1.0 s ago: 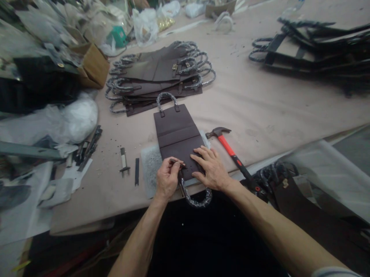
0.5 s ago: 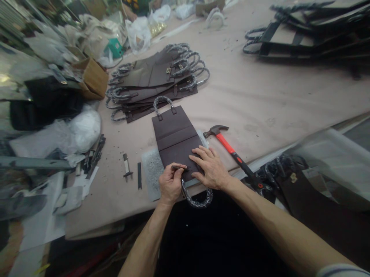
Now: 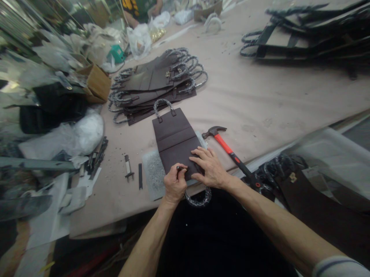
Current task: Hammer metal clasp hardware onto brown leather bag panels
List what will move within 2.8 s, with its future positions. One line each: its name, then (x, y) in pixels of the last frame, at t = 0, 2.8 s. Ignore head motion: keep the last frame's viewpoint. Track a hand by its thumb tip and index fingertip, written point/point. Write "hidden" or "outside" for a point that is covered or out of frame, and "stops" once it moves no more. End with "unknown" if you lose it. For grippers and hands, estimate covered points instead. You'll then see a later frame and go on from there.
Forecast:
left hand: (182, 169)/(185, 168) (165, 151)/(173, 150)

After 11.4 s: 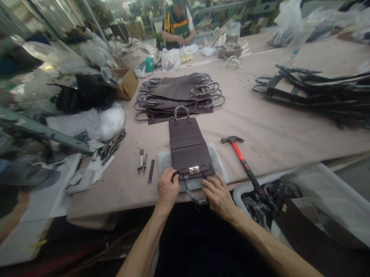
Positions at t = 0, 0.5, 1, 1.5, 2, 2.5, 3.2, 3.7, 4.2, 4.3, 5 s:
flat steel two-prong punch: (141, 160) (141, 160) (141, 160) (141, 160) (143, 158) (140, 158) (162, 174) (166, 173) (167, 172) (168, 173) (174, 172)
left hand: (177, 175)/(179, 172) (166, 176)/(168, 171) (138, 176)/(138, 176) (152, 174)/(150, 175) (145, 163)/(141, 166) (149, 162)/(146, 162) (174, 171)/(171, 169) (176, 171)/(175, 169) (177, 171)/(176, 170) (177, 171)/(176, 170) (180, 171)/(181, 170)
right hand: (210, 192)/(203, 193) (208, 178)/(201, 172) (195, 175)/(196, 171) stops

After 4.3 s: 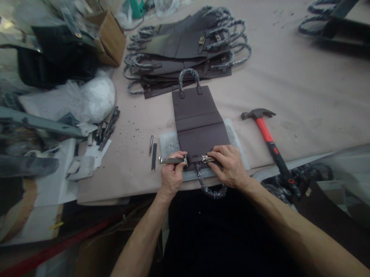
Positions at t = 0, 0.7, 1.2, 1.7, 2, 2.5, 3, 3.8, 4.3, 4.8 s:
claw hammer with red and black handle: (269, 142) (269, 142) (269, 142) (274, 139) (274, 142) (258, 143) (241, 163) (274, 137) (272, 143) (272, 143)
flat steel two-prong punch: (173, 160) (180, 159) (183, 158) (182, 157) (184, 156) (190, 154) (191, 157) (188, 157) (188, 160) (160, 153)
left hand: (184, 160)/(183, 158) (187, 160)/(189, 158) (189, 161)/(191, 159) (188, 162)/(190, 159) (188, 162)/(190, 160) (190, 162)/(194, 159) (190, 162)/(194, 159) (190, 162)/(193, 158) (193, 163)/(194, 159) (178, 154)/(176, 151)
right hand: (209, 162)/(208, 156) (210, 163)/(208, 156) (270, 141)/(275, 136) (266, 146)/(270, 143) (264, 142)/(266, 144) (270, 162)/(273, 168) (260, 180)/(271, 186) (269, 141)/(270, 144) (226, 158)/(222, 152) (227, 158)/(222, 151)

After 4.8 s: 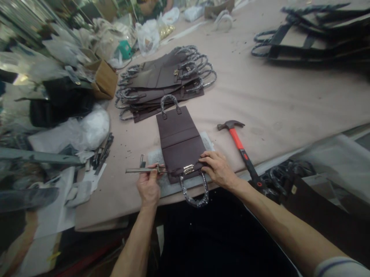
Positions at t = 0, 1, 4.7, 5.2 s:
flat steel two-prong punch: (145, 170) (185, 161) hidden hidden
left hand: (159, 169)/(158, 167) (196, 162)/(195, 159) unknown
right hand: (203, 167)/(199, 161) (215, 172)/(206, 168) unknown

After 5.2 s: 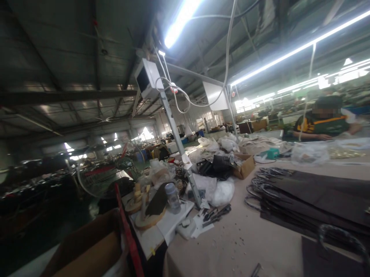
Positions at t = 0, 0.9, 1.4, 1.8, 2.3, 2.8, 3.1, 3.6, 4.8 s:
brown leather bag panel with handles: (335, 263) outside outside outside outside outside outside outside outside

